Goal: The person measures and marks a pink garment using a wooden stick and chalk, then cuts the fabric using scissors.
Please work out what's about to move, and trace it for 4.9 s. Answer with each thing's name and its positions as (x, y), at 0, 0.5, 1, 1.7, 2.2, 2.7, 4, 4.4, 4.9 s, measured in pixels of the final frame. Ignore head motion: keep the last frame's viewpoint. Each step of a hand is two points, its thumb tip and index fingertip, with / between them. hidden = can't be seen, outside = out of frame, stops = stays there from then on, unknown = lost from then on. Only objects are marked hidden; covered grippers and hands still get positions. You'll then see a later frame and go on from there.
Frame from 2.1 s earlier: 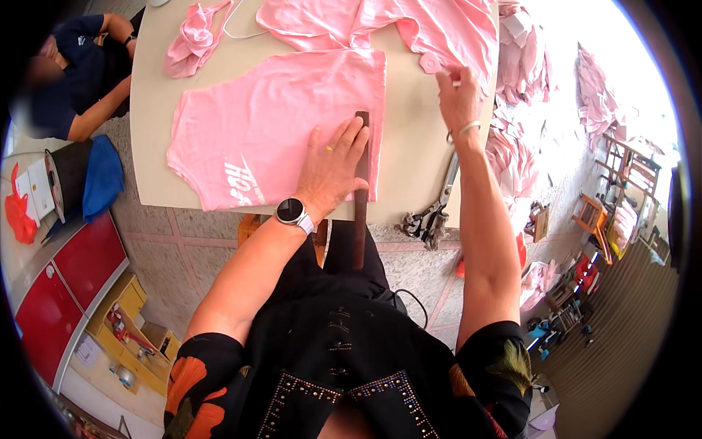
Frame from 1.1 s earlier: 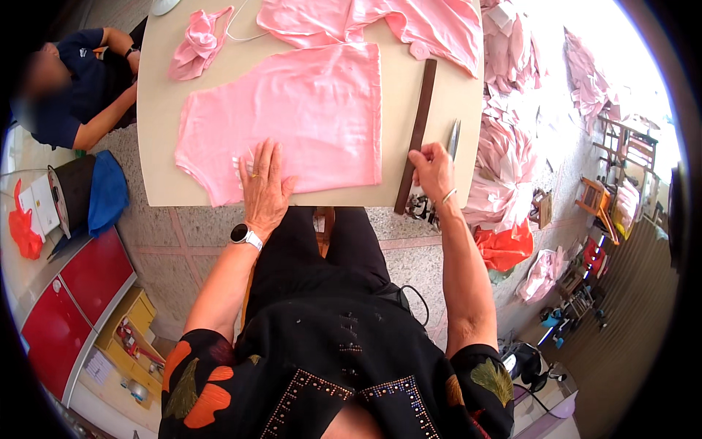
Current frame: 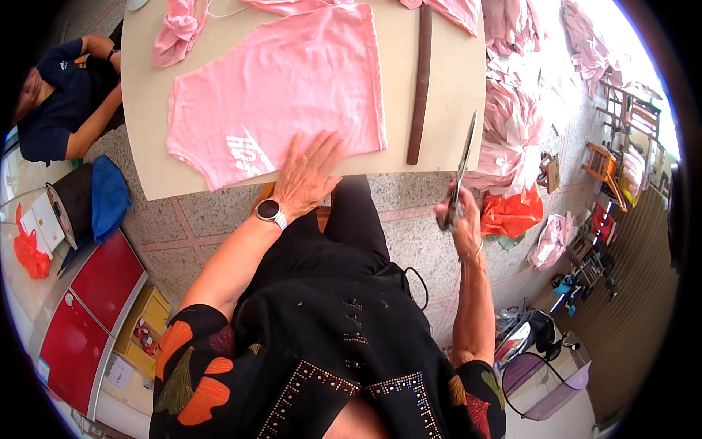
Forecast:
large tailor's scissors: (457, 187) (386, 207) (385, 199) (386, 186) (388, 185) (382, 163) (370, 121) (362, 104) (355, 97)
right hand: (435, 208)/(447, 188) (375, 238)/(384, 222) (378, 234)/(386, 218) (384, 224)/(389, 212) (387, 222)/(392, 215) (383, 205)/(388, 194) (382, 173)/(388, 166) (380, 160)/(386, 154) (377, 154)/(389, 152)

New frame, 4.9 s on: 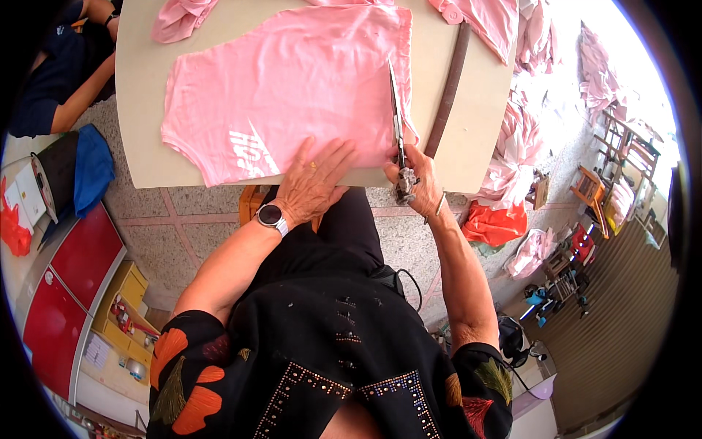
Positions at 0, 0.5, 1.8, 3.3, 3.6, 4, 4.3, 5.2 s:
large tailor's scissors: (399, 132) (397, 129) (452, 131) (432, 67) (434, 66) (436, 67) (432, 71) (398, 57)
left hand: (341, 188)/(357, 152) (342, 188)/(358, 152) (355, 175)/(355, 156) (362, 165)/(334, 144) (362, 165)/(334, 144) unknown
right hand: (387, 167)/(398, 166) (387, 166)/(391, 159) (460, 169)/(459, 156) (464, 100)/(456, 89) (468, 99)/(459, 88) (468, 96)/(461, 87) (463, 103)/(458, 95) (433, 87)/(429, 78)

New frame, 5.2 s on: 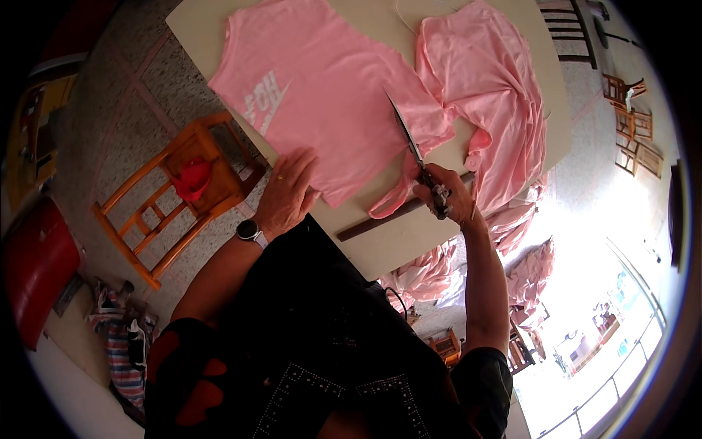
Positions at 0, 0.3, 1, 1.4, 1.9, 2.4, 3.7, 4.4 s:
pink garment piece with white logo: (320, 101) (320, 101) (320, 101) (320, 101) (320, 101) (320, 101) (313, 90) (294, 69)
large tailor's scissors: (415, 151) (414, 146) (407, 128) (401, 118) (393, 101) (393, 95) (416, 168) (353, 191)
left hand: (315, 191)/(317, 159) (315, 191)/(316, 159) (315, 193)/(317, 160) (315, 194)/(317, 161) (316, 194)/(318, 161) (317, 195)/(318, 162) (243, 107)/(228, 94) (227, 17)/(228, 4)
right hand: (414, 190)/(417, 182) (415, 184)/(416, 178) (406, 163)/(407, 159) (398, 154)/(405, 152) (390, 138)/(402, 137) (391, 128)/(400, 127) (418, 201)/(426, 191) (346, 226)/(359, 207)

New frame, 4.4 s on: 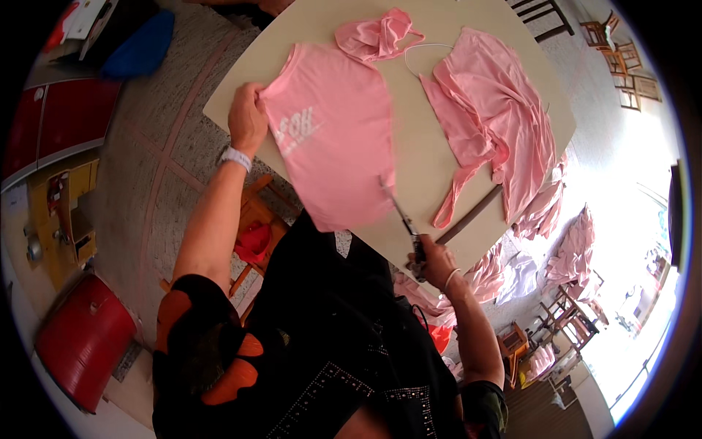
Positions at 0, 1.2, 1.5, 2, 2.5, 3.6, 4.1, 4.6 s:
pink garment piece with white logo: (335, 134) (330, 131) (338, 136) (337, 129) (341, 118) (334, 107) stops
large tailor's scissors: (410, 227) (377, 95) (400, 118) (401, 184) (420, 124) (421, 214) (397, 200) (397, 189)
left hand: (262, 99)/(259, 87) (290, 178)/(274, 167) (298, 187)/(297, 182) (272, 162)/(262, 164) (268, 127)/(258, 128) (313, 158)/(314, 138) (299, 135)/(282, 106) (301, 134)/(282, 106)
right hand: (411, 257)/(417, 239) (390, 128)/(399, 112) (411, 147)/(416, 142) (400, 209)/(406, 203) (418, 150)/(421, 151) (408, 245)/(412, 238) (394, 236)/(396, 222) (392, 227)/(397, 211)

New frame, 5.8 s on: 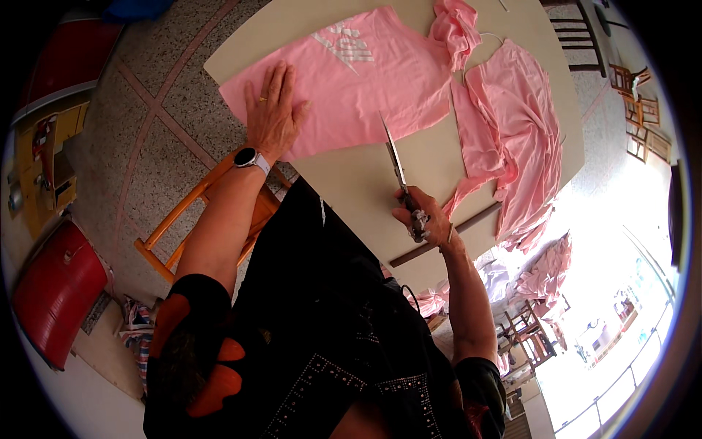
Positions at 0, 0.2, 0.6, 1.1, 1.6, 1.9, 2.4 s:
large tailor's scissors: (400, 178) (404, 177) (405, 176) (401, 180) (395, 164) (387, 145) (381, 130)
right hand: (394, 215)/(399, 201) (396, 212)/(401, 199) (400, 210)/(404, 201) (397, 211)/(399, 205) (389, 198)/(390, 192) (380, 184)/(383, 176) (373, 169)/(377, 162)

